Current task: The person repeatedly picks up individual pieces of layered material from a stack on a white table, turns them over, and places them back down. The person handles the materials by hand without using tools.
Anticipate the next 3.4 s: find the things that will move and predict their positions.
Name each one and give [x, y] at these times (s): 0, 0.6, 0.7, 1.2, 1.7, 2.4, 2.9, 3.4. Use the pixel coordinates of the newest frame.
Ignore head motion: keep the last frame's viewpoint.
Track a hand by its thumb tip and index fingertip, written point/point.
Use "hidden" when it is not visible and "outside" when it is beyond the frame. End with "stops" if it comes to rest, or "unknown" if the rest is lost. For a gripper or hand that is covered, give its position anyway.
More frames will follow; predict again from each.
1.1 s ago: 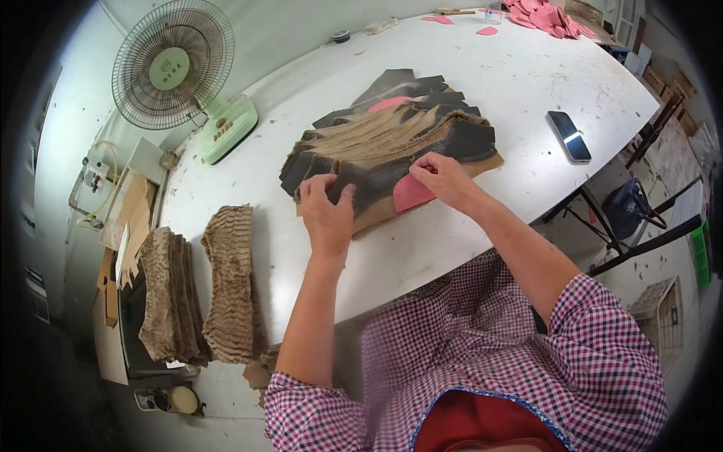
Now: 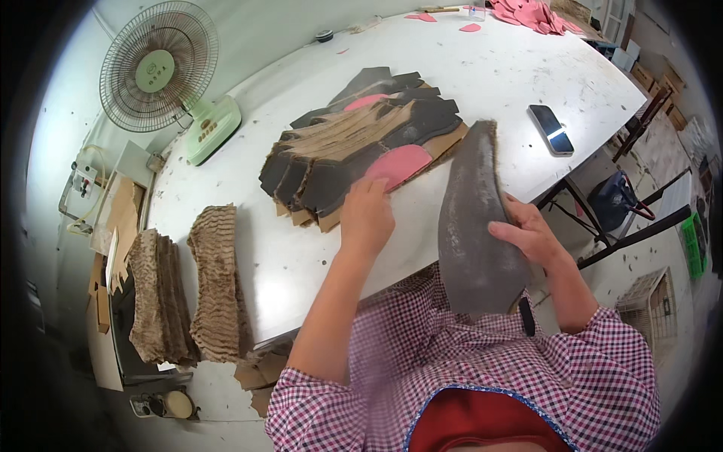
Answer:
gray-backed fur lining piece: [476, 224] [371, 216] [377, 204] [437, 214] [430, 244] [415, 231] [422, 232] [420, 247]
tan stitched leather shoe upper: [395, 175] [369, 222] [364, 231] [384, 268] [387, 276] [380, 273] [380, 275] [388, 292]
left hand: [384, 195]/[385, 183] [378, 246]/[400, 229] [396, 248]/[402, 229] [373, 303]/[388, 256] [376, 300]/[387, 262] [380, 312]/[396, 276] [401, 316]/[401, 278] [332, 281]/[350, 248]
right hand: [493, 227]/[479, 207] [445, 272]/[443, 208] [425, 277]/[428, 217] [444, 219]/[440, 224] [429, 227]/[429, 226] [445, 274]/[443, 261] [454, 272]/[454, 264] [450, 290]/[452, 283]

